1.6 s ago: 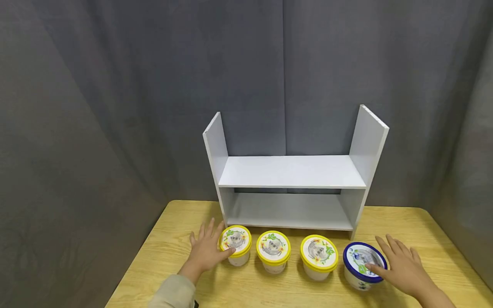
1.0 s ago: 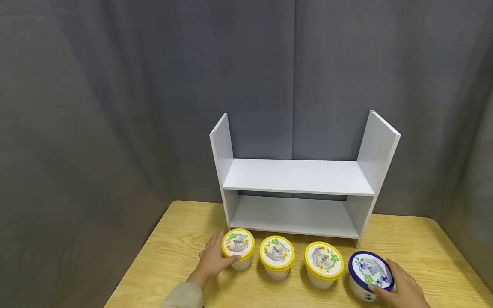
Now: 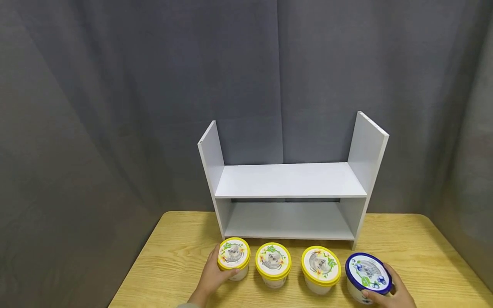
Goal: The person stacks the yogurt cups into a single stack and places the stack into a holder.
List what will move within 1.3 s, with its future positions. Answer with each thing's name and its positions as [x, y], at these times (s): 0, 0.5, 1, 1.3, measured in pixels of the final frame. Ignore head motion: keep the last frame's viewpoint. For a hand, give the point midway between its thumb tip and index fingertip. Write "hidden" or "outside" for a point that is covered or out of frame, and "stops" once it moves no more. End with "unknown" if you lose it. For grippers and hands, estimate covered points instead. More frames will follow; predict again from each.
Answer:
yogurt cup with blue lid: [367, 278] [371, 270] [369, 253] [347, 245]
right hand: [368, 269] [374, 262] [372, 245] [351, 237]

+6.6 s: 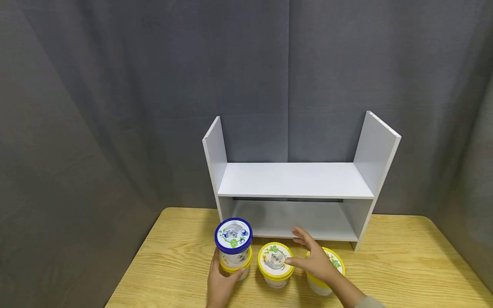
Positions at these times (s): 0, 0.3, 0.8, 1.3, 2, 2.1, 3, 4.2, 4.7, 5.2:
yogurt cup with yellow lid: [325, 273] [325, 273] [325, 273] [325, 273] [324, 270] [324, 270] [323, 270] [322, 268] [322, 259] [307, 249]
right hand: [288, 237] [302, 239] [318, 244] [324, 249] [328, 260] [328, 261] [327, 263] [325, 260] [323, 251] [312, 241]

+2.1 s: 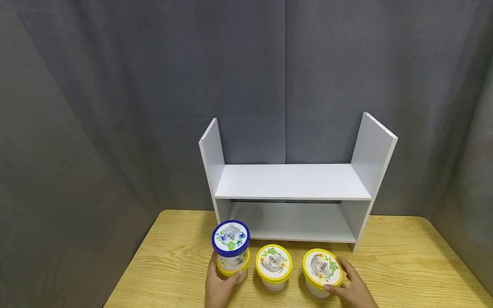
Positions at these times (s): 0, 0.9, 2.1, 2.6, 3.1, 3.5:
yogurt cup with yellow lid: [322, 272] [321, 272] [320, 270] [320, 262] [305, 251] [290, 243]
right hand: [327, 263] [325, 265] [323, 262] [321, 253] [309, 244] [295, 235]

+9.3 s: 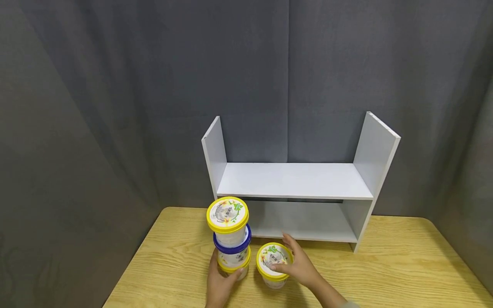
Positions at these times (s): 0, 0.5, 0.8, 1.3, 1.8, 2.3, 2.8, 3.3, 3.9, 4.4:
yogurt cup with yellow lid: [274, 264] [275, 264] [274, 265] [274, 265] [274, 264] [275, 264] [274, 264] [278, 249] [278, 222] [272, 204]
right hand: [276, 242] [279, 249] [278, 251] [277, 254] [277, 255] [278, 255] [277, 253] [283, 240] [285, 214] [280, 196]

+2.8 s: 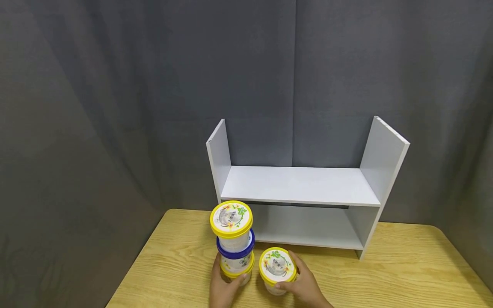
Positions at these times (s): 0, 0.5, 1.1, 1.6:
yogurt cup with yellow lid: [278, 270] [282, 255] [283, 228] [277, 209]
right hand: [281, 259] [287, 245] [289, 220] [284, 201]

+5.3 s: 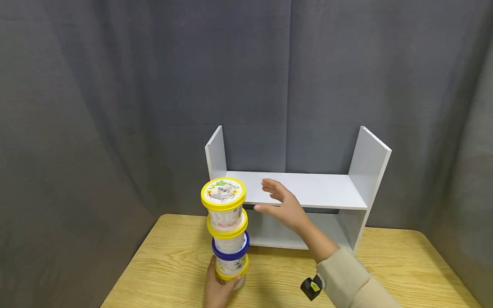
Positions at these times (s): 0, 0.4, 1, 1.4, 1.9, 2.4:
right hand: [259, 191] [278, 192] [309, 193] [336, 193] [364, 190] [371, 188]

